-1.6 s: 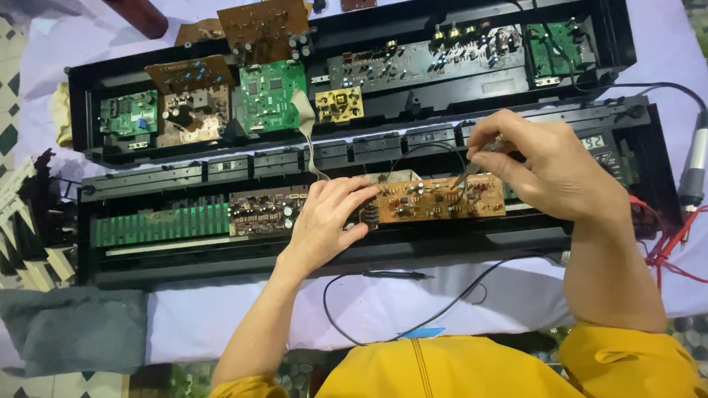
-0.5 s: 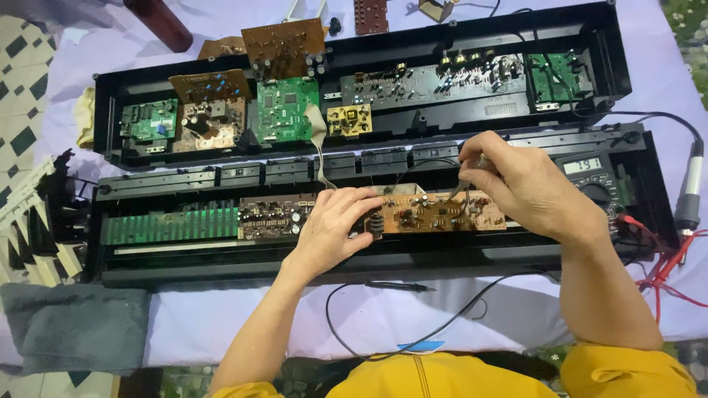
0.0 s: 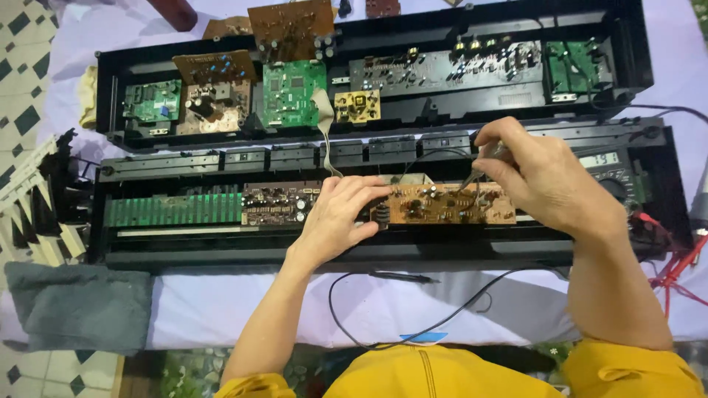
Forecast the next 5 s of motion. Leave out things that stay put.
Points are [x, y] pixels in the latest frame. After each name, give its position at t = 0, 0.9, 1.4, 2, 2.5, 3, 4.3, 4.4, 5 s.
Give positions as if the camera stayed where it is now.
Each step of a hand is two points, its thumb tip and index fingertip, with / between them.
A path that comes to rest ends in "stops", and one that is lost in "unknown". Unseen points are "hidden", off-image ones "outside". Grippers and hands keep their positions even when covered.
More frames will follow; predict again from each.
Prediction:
small metal screwdriver: [479, 168] [456, 179] [455, 179] [451, 181] [466, 177] [451, 181] [442, 184] [442, 184] [429, 184]
right hand: [479, 168]/[482, 149] [459, 175]/[456, 162] [465, 177]/[455, 168] [459, 182]/[450, 173] [471, 179]/[463, 163] [458, 184]/[448, 173] [451, 186]/[444, 170] [448, 186]/[443, 171] [430, 183]/[431, 167]

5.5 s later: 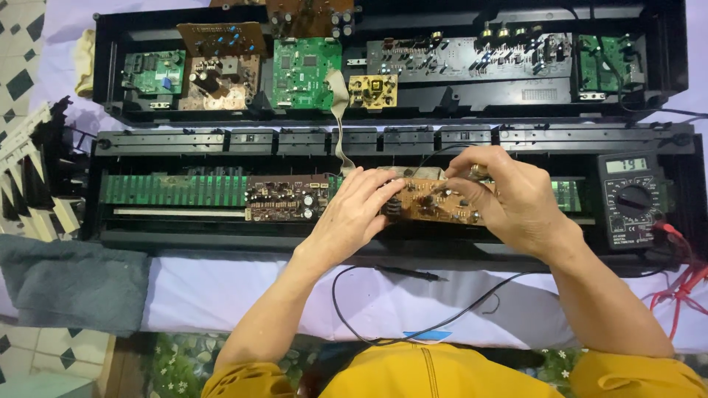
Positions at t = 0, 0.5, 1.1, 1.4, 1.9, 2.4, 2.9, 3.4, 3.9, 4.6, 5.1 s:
small metal screwdriver: [449, 181] hidden hidden hidden [497, 177] [471, 176] [472, 179] [468, 177] [469, 176] [477, 173] [477, 173]
right hand: [449, 178]/[453, 162] outside/[457, 394] [537, 352]/[458, 351] [558, 346]/[470, 341] [503, 190]/[498, 156] [481, 181]/[468, 156] [485, 183]/[470, 155] [479, 183]/[466, 156] [479, 180]/[467, 152] [485, 179]/[481, 151] [485, 173]/[482, 153]

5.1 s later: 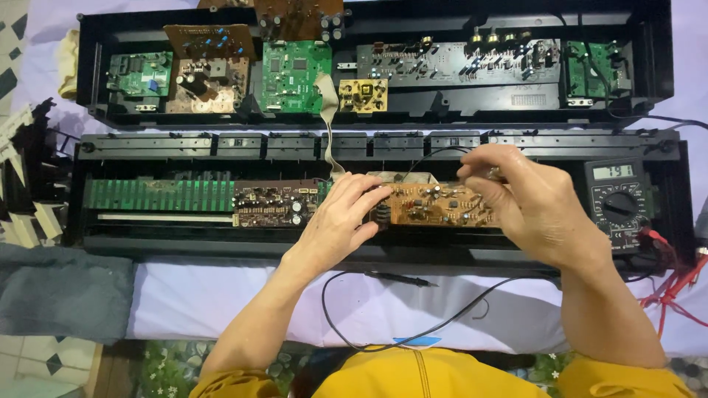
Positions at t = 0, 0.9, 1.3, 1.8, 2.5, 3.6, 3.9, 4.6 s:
small metal screwdriver: [465, 181] [441, 195] [443, 193] [444, 192] [445, 190] [510, 178] [520, 174] [492, 184]
right hand: [473, 181]/[469, 162] [444, 197]/[450, 186] [450, 199]/[449, 183] [449, 197]/[452, 182] [450, 194]/[455, 180] [510, 172]/[515, 160] [520, 168]/[529, 154] [492, 180]/[496, 171]

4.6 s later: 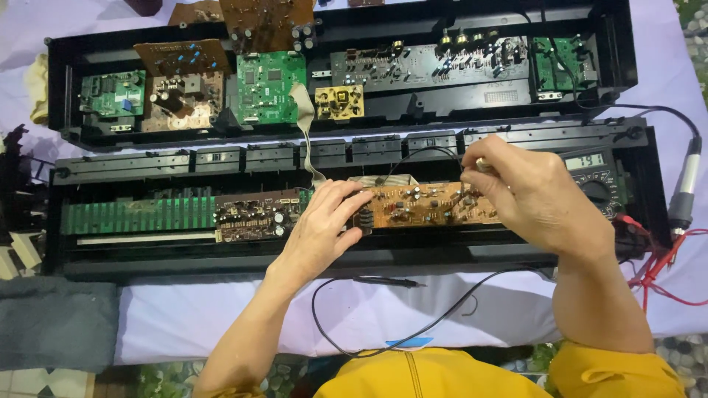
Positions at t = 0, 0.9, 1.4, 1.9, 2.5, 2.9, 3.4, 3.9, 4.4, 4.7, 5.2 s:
small metal screwdriver: [468, 182] [496, 171] [492, 170] [497, 172] [481, 179] [488, 175] [483, 180] [485, 184] [473, 190] [462, 194] [427, 192]
right hand: [467, 178]/[471, 170] [494, 165]/[498, 157] [485, 161]/[496, 152] [494, 164]/[503, 157] [478, 172]/[485, 163] [488, 167]/[498, 159] [484, 171]/[493, 167] [487, 186]/[492, 178] [476, 190]/[481, 180] [460, 197]/[465, 187] [437, 194]/[431, 183]

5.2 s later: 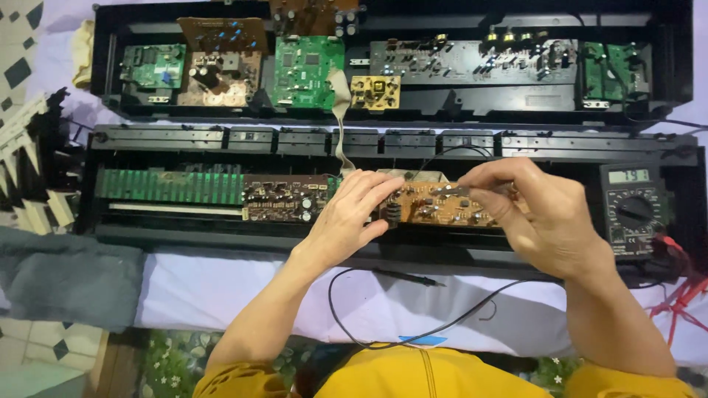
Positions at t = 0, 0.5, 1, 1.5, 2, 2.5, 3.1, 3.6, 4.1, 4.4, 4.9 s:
small metal screwdriver: [466, 189] [431, 199] [430, 198] [429, 192] [428, 192] [430, 192] [431, 191] [431, 189] [433, 180] [461, 186] [443, 198]
right hand: [476, 192]/[471, 180] [435, 199]/[434, 189] [434, 196]/[434, 190] [434, 189]/[438, 182] [439, 191]/[437, 186] [444, 192]/[437, 190] [450, 196]/[440, 188] [442, 190]/[436, 186] [438, 175]/[450, 164] [468, 180]/[472, 169] [451, 195]/[452, 185]

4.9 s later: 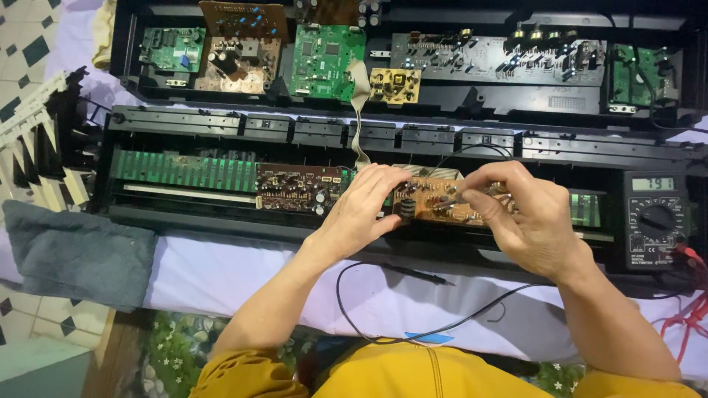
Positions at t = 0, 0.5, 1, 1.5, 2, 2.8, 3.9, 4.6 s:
small metal screwdriver: [462, 196] [455, 202] [456, 208] [445, 213] [466, 203] [457, 206] [443, 217] [472, 202]
right hand: [470, 194]/[472, 184] [465, 204]/[461, 193] [469, 211]/[464, 202] [456, 221]/[451, 215] [476, 203]/[470, 193] [465, 208]/[468, 197] [446, 228]/[447, 213] [477, 209]/[480, 190]

